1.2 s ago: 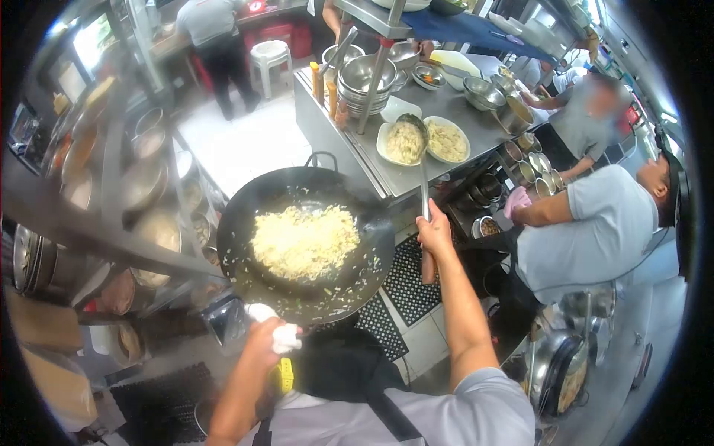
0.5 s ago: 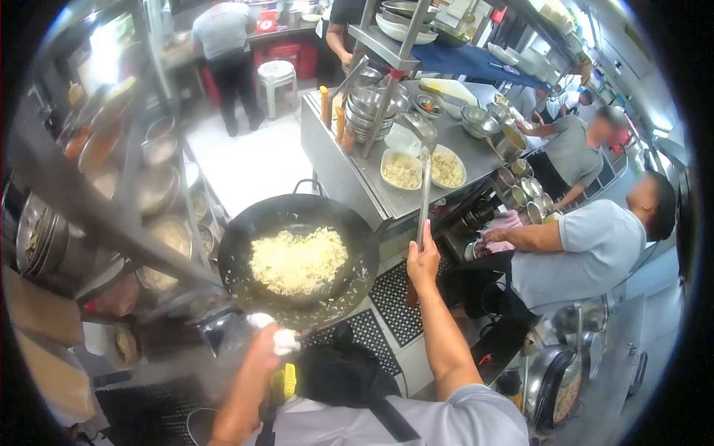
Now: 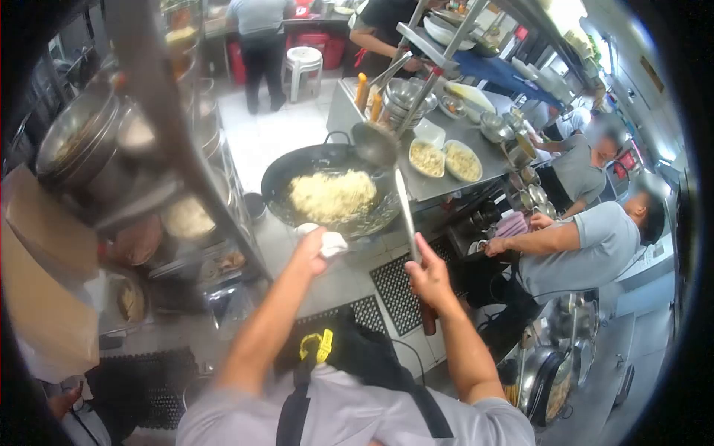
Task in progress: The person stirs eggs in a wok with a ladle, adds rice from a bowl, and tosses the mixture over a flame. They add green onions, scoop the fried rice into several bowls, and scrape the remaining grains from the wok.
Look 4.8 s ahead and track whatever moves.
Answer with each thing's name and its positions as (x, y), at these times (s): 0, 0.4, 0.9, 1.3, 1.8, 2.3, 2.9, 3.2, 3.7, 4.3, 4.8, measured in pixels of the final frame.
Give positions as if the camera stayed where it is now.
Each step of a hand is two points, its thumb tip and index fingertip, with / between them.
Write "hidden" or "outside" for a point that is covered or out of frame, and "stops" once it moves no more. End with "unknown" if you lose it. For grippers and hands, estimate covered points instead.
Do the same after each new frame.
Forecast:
large black wok: (331, 193) (335, 190) (322, 235) (333, 243) (366, 212) (374, 195) (363, 196) (361, 198) (355, 198) (354, 197) (333, 202)
metal ladle with wooden handle: (404, 206) (434, 197) (355, 262) (375, 262) (431, 224) (467, 158) (458, 156) (456, 155) (453, 153) (466, 171) (421, 206)
white folded cloth: (325, 239) (310, 259) (304, 296) (306, 311) (325, 288) (356, 273) (357, 267) (354, 266) (344, 262) (338, 264) (330, 273)
left hand: (320, 257)/(325, 257) (316, 254)/(320, 253) (307, 287)/(312, 288) (310, 303)/(316, 307) (329, 282)/(332, 282) (358, 264)/(360, 265) (357, 259)/(359, 259) (353, 257)/(356, 259) (347, 253)/(349, 252) (340, 256)/(340, 256) (334, 251)/(337, 249)
right hand: (417, 276)/(424, 245) (432, 258)/(441, 229) (363, 277)/(358, 268) (396, 311)/(391, 289) (463, 252)/(446, 240) (467, 171)/(467, 165) (455, 178)/(461, 165) (452, 181)/(458, 167) (446, 180)/(454, 167) (459, 213)/(468, 195) (432, 256)/(433, 229)

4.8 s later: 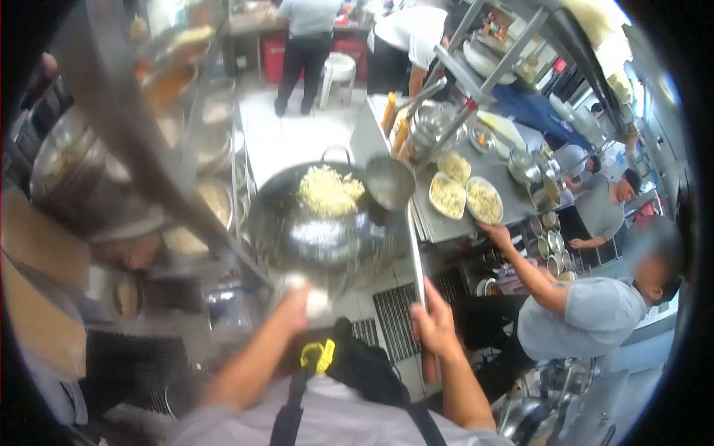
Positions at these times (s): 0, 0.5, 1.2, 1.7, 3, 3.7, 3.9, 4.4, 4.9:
large black wok: (326, 225) (333, 225) (353, 250) (339, 259) (335, 225) (329, 232) (332, 254) (332, 257) (339, 282)
metal ladle with wooden handle: (414, 248) (383, 244) (478, 258) (500, 227) (394, 261) (384, 259) (353, 276) (410, 276) (398, 293)
white folded cloth: (309, 297) (311, 316) (305, 316) (302, 317) (311, 284) (312, 326) (306, 309) (302, 325) (305, 324)
left hand: (317, 275)/(321, 274) (317, 311)/(319, 309) (310, 309)/(315, 313) (304, 309)/(309, 310) (315, 281)/(317, 281) (315, 321)/(316, 324) (313, 303)/(319, 305) (310, 325)/(314, 325) (313, 315)/(317, 316)
right hand: (413, 303)/(422, 274) (383, 284)/(392, 259) (492, 291)/(483, 273) (489, 243)/(498, 236) (402, 319)/(406, 292) (385, 298)/(391, 274) (359, 291)/(355, 279) (412, 307)/(413, 287) (411, 324)/(406, 303)

